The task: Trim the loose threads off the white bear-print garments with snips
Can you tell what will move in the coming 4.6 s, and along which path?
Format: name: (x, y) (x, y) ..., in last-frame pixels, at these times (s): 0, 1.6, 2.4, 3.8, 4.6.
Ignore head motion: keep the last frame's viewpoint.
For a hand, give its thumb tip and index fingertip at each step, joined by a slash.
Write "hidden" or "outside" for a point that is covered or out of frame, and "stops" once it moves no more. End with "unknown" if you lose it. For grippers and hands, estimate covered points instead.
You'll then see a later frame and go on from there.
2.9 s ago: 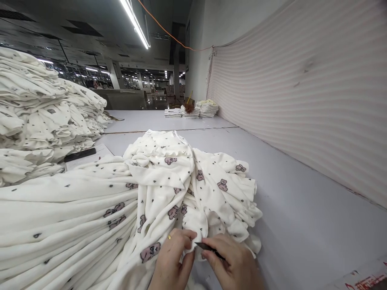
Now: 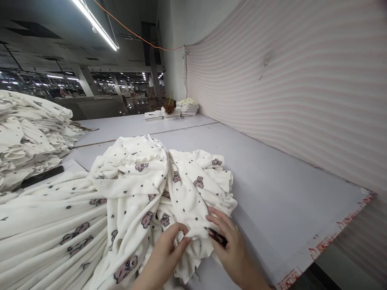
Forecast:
black thread snips: (217, 237) (210, 219) (196, 251) (190, 246) (195, 226)
white bear-print garment: (190, 217) (182, 217) (182, 221) (176, 221) (176, 218)
left hand: (189, 236)/(190, 239) (176, 245)/(181, 244) (165, 248)/(172, 255) (165, 247)/(170, 257) (169, 229)/(172, 232)
right hand: (214, 235)/(204, 221) (200, 214)/(200, 217) (193, 254)/(183, 245) (188, 250)/(184, 250) (186, 225)/(185, 225)

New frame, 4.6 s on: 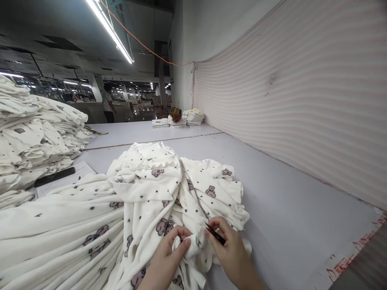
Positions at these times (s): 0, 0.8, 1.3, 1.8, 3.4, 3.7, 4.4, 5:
black thread snips: (215, 234) (209, 240) (210, 248) (233, 234) (233, 238) (235, 270) (254, 245) (260, 267)
white bear-print garment: (195, 226) (197, 226) (196, 226) (194, 226) (200, 234) (185, 244) (152, 267) (152, 267)
white bear-print garment: hidden hidden hidden hidden hidden (208, 241) (215, 242) (217, 248)
left hand: (190, 236)/(190, 239) (198, 243)/(197, 246) (198, 240)/(196, 243) (178, 213)/(175, 217) (178, 220)/(170, 221) unknown
right hand: (206, 233)/(205, 233) (203, 237)/(203, 241) (200, 248)/(196, 245) (220, 232)/(218, 231) (227, 234)/(222, 235) (241, 272)/(232, 257) (242, 242)/(244, 246) (242, 257)/(241, 262)

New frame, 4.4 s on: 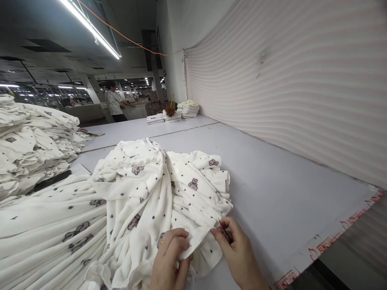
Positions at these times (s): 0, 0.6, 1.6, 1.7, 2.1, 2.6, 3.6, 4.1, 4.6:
black thread snips: (226, 233) (224, 253) (214, 251) (206, 249) (202, 255) (206, 243) (198, 235) (212, 201) (209, 202)
white bear-print garment: (190, 232) (189, 237) (184, 241) (184, 241) (180, 242) (181, 243) hidden hidden hidden
white bear-print garment: hidden hidden hidden hidden hidden hidden (184, 229) (191, 205) (186, 209)
left hand: (184, 251)/(189, 254) (177, 250)/(182, 262) (186, 249)/(182, 255) (187, 245)/(182, 248) (181, 240)/(181, 241) (185, 245)/(186, 249) unknown
right hand: (213, 230)/(217, 234) (207, 245)/(208, 250) (202, 250)/(199, 242) (194, 247)/(193, 240) (197, 247)/(190, 243) (192, 243)/(193, 247) (207, 235)/(199, 232) (203, 202)/(199, 203) (199, 199)/(200, 208)

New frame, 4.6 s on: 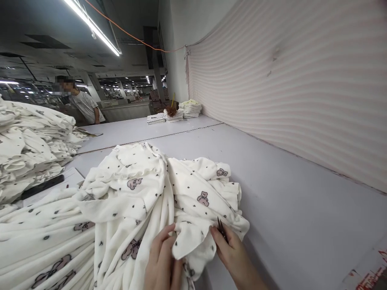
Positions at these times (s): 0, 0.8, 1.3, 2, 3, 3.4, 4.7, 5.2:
black thread snips: (222, 230) (217, 260) (214, 258) (211, 258) (204, 249) (210, 256) (240, 223) (244, 251)
white bear-print garment: (193, 238) (191, 248) (193, 248) (190, 248) (185, 250) (188, 252) hidden hidden
left hand: (179, 251)/(186, 236) (182, 259)/(185, 274) (182, 262)/(188, 271) (181, 261)/(184, 280) (188, 250)/(190, 247) (190, 247)/(192, 243) (213, 257)/(206, 231) (204, 244)/(211, 241)
right hand: (209, 226)/(211, 237) (210, 260)/(205, 259) (211, 260)/(206, 252) (199, 254)/(197, 246) (194, 248)/(194, 252) (199, 251)/(193, 249) (233, 216)/(230, 225) (237, 250)/(228, 235)

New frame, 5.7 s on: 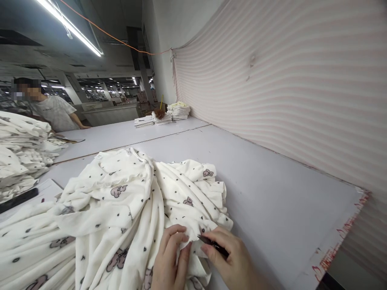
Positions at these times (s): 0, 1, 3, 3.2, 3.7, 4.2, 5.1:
black thread snips: (214, 245) (201, 242) (225, 214) (226, 217) (237, 261) (221, 251) (217, 248)
white bear-print garment: (189, 226) (180, 235) hidden hidden hidden hidden hidden
white bear-print garment: hidden hidden (201, 225) (205, 232) (208, 241) (197, 233) (192, 233)
left hand: (185, 243)/(189, 243) (181, 240)/(181, 244) (214, 265)/(213, 241) (207, 252)/(215, 249) (207, 254)/(211, 251) (210, 247)/(211, 245) (205, 240)/(204, 246)
right hand: (204, 249)/(198, 242) (191, 244)/(190, 243) (218, 214)/(215, 217) (220, 218)/(219, 222) (233, 259)/(225, 255) (215, 248)/(211, 240) (209, 247)/(204, 238)

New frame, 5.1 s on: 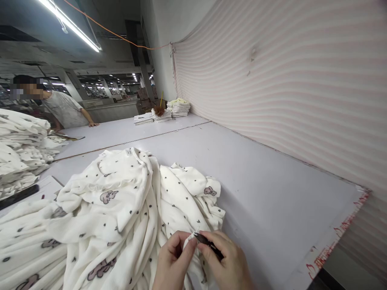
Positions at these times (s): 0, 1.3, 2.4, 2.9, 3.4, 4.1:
black thread snips: (209, 245) (218, 256) (218, 269) (220, 270) (221, 272) (218, 244)
white bear-print garment: hidden (190, 234) (195, 237) (196, 239) (197, 239) (151, 241)
left hand: (197, 237)/(196, 243) (190, 256)/(201, 254) (195, 264)/(202, 268) (197, 265)/(205, 269) (195, 263)/(204, 270) (146, 225)/(147, 227)
right hand: (201, 244)/(196, 235) (206, 251)/(205, 257) (218, 270)/(213, 255) (219, 272)/(215, 255) (218, 274)/(212, 264) (215, 241)/(212, 245)

